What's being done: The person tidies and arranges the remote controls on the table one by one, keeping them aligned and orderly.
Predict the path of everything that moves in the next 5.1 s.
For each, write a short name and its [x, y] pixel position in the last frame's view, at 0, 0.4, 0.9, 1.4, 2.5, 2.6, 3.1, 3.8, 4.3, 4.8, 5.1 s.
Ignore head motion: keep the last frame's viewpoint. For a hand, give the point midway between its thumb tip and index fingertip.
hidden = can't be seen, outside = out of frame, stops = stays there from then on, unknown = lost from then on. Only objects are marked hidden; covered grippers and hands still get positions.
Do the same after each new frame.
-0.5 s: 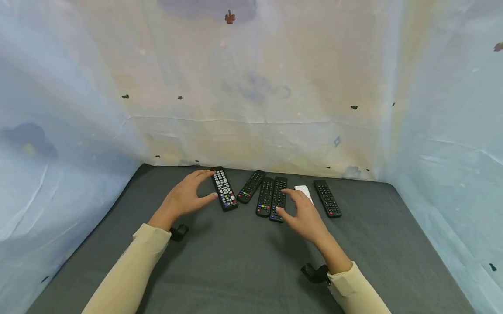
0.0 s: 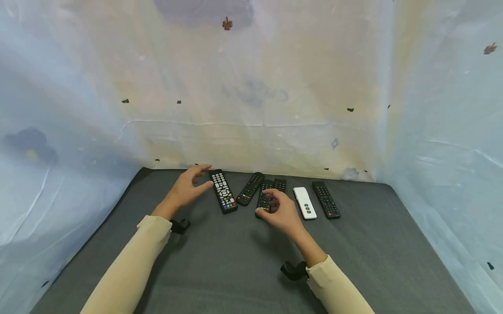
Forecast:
black remote with large white buttons: [223, 191] [223, 191] [223, 191] [222, 190] [221, 190] [221, 190] [220, 191] [219, 191] [219, 192] [217, 196] [215, 199]
right hand: [256, 202] [240, 203] [228, 205] [227, 206] [225, 206] [225, 206] [224, 205] [224, 206] [226, 208] stops

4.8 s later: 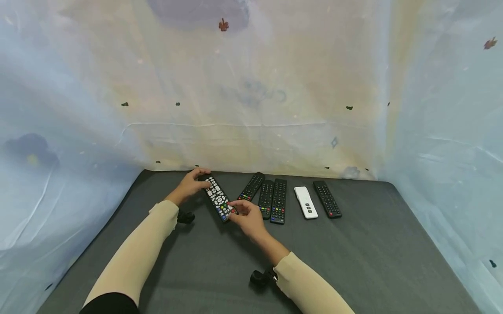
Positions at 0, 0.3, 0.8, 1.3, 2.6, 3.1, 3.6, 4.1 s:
black remote with large white buttons: [217, 197] [215, 201] [214, 204] [215, 203] [214, 207] [207, 213] [201, 214] [199, 215]
left hand: [207, 179] [203, 183] [199, 188] [193, 197] [197, 220] [196, 221] [192, 224] [189, 225]
right hand: [226, 211] [226, 212] [228, 212] [232, 209] [229, 190] [214, 191] [207, 195] [202, 197]

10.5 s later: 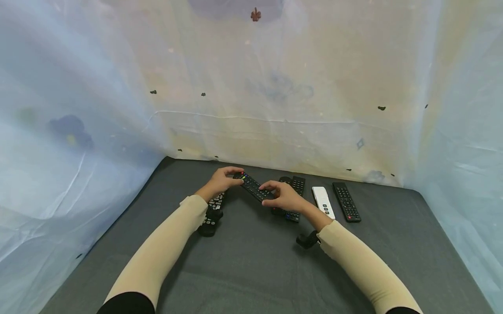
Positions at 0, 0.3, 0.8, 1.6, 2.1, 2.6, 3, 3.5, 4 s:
rounded black remote with colored buttons: [255, 188] [251, 193] [243, 199] [235, 205] stops
left hand: [240, 176] [241, 178] [245, 182] [240, 188] [241, 188] [241, 189] [239, 190] [242, 186] [241, 182]
right hand: [257, 197] [252, 204] [241, 213] [230, 218] [229, 218] [228, 218] [228, 218] [228, 218] [248, 216]

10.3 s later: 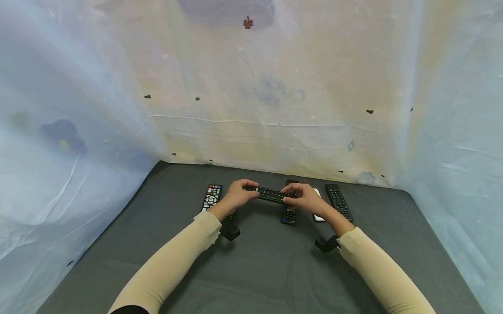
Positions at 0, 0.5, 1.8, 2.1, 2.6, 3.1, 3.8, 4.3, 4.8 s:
rounded black remote with colored buttons: [271, 195] [264, 197] [247, 213] stops
right hand: [279, 197] [267, 203] [246, 219] [245, 218] [246, 216] [243, 219] [239, 220] [241, 222] [248, 219]

